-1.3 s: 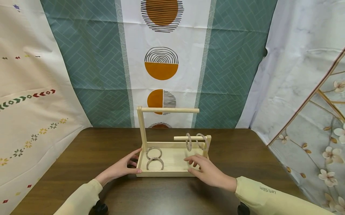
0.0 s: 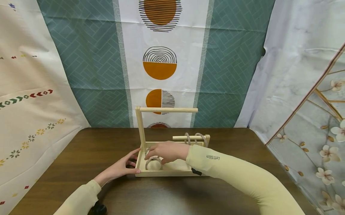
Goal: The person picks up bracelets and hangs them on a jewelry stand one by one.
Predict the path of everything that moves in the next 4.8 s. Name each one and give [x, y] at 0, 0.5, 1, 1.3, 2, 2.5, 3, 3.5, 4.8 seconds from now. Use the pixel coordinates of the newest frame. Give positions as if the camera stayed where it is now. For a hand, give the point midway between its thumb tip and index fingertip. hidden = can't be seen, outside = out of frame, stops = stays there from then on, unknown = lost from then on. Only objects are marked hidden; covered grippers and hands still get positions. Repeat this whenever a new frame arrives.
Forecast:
pale mauve bangle bracelet: [154, 165] [154, 165] [154, 165] [154, 165] [153, 165] [153, 164] [151, 161] [147, 157] [160, 133]
right hand: [152, 163] [150, 162] [151, 168] [151, 168] [149, 167] [149, 167] [146, 163] [143, 159] [155, 135]

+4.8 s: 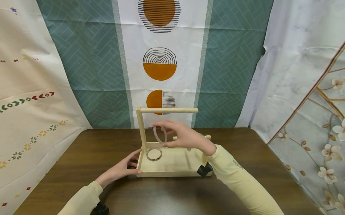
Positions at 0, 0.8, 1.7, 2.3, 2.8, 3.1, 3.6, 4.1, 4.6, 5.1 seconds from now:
pale mauve bangle bracelet: [160, 134] [186, 110] [200, 106] [199, 108] [196, 110] [195, 111] [192, 111] [186, 110] [178, 110] [168, 111]
right hand: [155, 136] [182, 110] [196, 105] [195, 108] [194, 110] [193, 110] [189, 111] [183, 110] [174, 110] [164, 111]

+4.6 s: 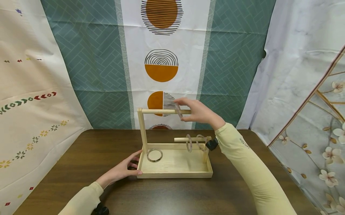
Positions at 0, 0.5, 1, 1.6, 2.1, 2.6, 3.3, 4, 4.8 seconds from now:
pale mauve bangle bracelet: [179, 111] [169, 112] [160, 114] [154, 117] stops
right hand: [176, 111] [166, 112] [157, 114] [151, 117] stops

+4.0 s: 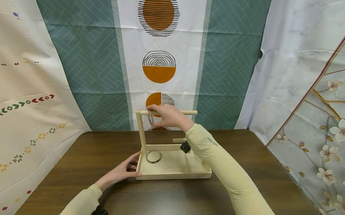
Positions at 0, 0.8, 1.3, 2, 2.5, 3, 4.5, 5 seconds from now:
right hand: [148, 118] [148, 117] [150, 114] [148, 122] [145, 131] [144, 139] [145, 154] [145, 155]

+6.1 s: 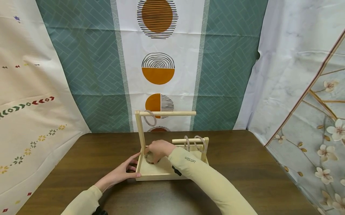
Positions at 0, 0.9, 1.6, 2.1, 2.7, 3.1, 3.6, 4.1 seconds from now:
mauve bangle bracelet with dark streak: [153, 157] [153, 159] [153, 159] [153, 159] [153, 159] [152, 161] [145, 157] [143, 158]
right hand: [148, 159] [151, 163] [150, 163] [150, 163] [151, 163] [149, 164] [141, 161] [139, 162]

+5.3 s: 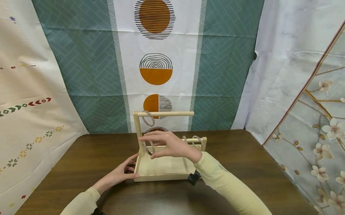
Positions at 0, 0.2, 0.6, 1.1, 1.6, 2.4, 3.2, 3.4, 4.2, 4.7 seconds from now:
mauve bangle bracelet with dark streak: [149, 147] [153, 144] [162, 133] [179, 117] [187, 109] [198, 105] [194, 109] [192, 110] [183, 113] [177, 114]
right hand: [143, 150] [148, 146] [158, 134] [176, 118] [185, 110] [195, 105] [191, 109] [190, 110] [180, 112] [175, 115]

